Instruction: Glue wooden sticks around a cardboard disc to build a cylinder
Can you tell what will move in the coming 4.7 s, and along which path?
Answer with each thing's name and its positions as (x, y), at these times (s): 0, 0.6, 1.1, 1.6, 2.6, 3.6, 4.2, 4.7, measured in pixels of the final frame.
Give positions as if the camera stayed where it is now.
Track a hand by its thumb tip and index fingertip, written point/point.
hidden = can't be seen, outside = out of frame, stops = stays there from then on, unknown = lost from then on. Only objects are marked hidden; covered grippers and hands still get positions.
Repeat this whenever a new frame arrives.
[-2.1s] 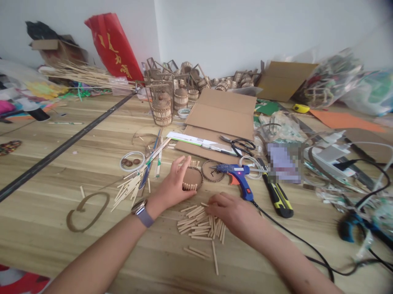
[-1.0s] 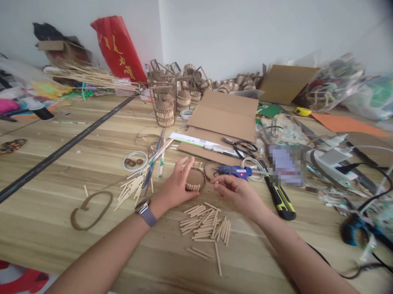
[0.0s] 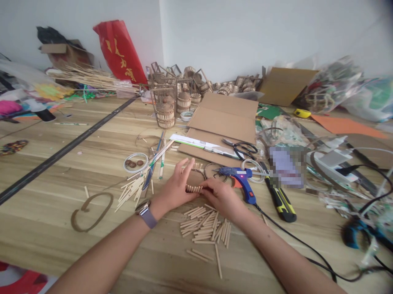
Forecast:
blue hot glue gun: (241, 176) (241, 176) (241, 176) (240, 176) (238, 196) (232, 198) stops
right hand: (203, 190)/(197, 191) (204, 189)/(198, 192) (203, 189)/(196, 187) (243, 180)/(247, 182) (226, 201)/(220, 197) (221, 203)/(216, 198) stops

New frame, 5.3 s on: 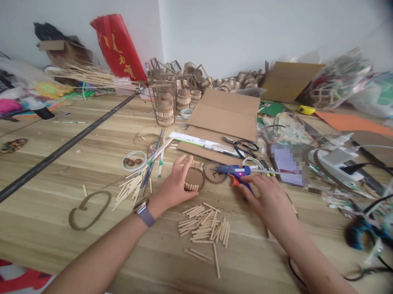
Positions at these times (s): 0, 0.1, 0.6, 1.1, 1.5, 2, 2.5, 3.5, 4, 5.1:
blue hot glue gun: (239, 173) (239, 173) (239, 173) (239, 173) (239, 173) (239, 173) (239, 173) (239, 173) (243, 169) (238, 194)
right hand: (239, 185)/(238, 185) (227, 192)/(225, 196) (214, 203)/(205, 206) (208, 188)/(203, 189) (204, 189)/(199, 190) (202, 188)/(199, 190) (202, 187)/(198, 190) (242, 181)/(247, 190) (248, 185)/(246, 188) (223, 200)/(216, 192)

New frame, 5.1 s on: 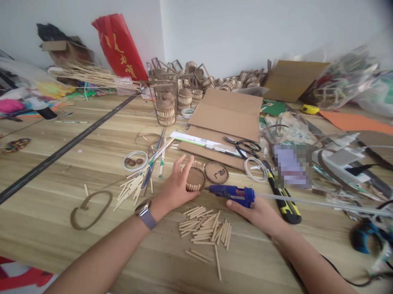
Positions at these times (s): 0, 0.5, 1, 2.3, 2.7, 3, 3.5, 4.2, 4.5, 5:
blue hot glue gun: (239, 195) (233, 198) (232, 198) (242, 176) stops
short wooden stick: hidden hidden hidden hidden hidden (209, 211) (222, 200) (204, 189) stops
right hand: (224, 200)/(217, 193) (220, 203)/(216, 199) (220, 203)/(216, 198) (242, 180)/(240, 189) (228, 204)/(224, 208) (221, 213)/(213, 220) (223, 200)/(220, 204) (207, 187)/(202, 191) (204, 187)/(199, 192) (202, 186)/(198, 191)

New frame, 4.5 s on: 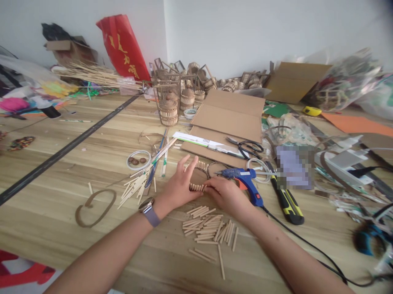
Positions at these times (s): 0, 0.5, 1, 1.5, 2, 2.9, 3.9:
blue hot glue gun: (245, 176) (245, 176) (245, 176) (245, 176) (250, 175) (238, 193) (235, 195)
right hand: (207, 187)/(202, 192) (205, 186)/(201, 191) (211, 185)/(205, 180) (250, 182)/(252, 186) (245, 181)/(247, 186) (227, 198)/(227, 203) (225, 198)/(220, 195)

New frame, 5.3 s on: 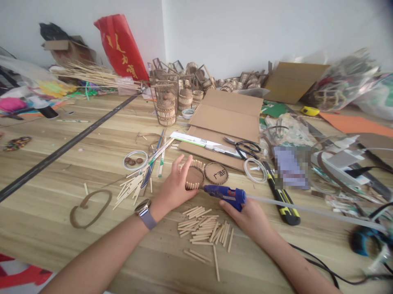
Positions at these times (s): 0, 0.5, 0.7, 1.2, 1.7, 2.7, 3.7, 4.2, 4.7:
blue hot glue gun: (231, 196) (245, 177) stops
right hand: (222, 198)/(219, 198) (247, 183)/(248, 191) (236, 190)/(234, 193) (192, 215)/(191, 219) (196, 212)/(192, 214) (207, 187)/(202, 192) stops

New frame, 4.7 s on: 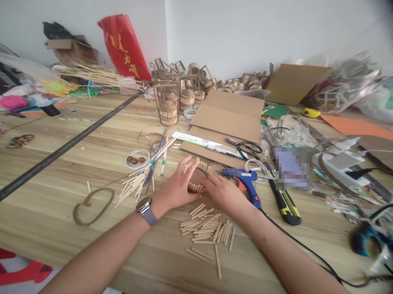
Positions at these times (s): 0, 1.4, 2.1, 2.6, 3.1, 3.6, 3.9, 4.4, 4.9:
blue hot glue gun: (246, 177) (245, 176) (248, 191) (237, 200) (234, 201) (234, 202) (235, 202) (235, 202) (251, 180)
right hand: (207, 187)/(205, 189) (246, 181)/(253, 189) (237, 197)/(234, 201) (227, 206)/(220, 201) (225, 207)/(219, 203) (226, 206)/(221, 204) (226, 207)/(222, 206) (226, 206)/(223, 205) (247, 184)/(246, 195)

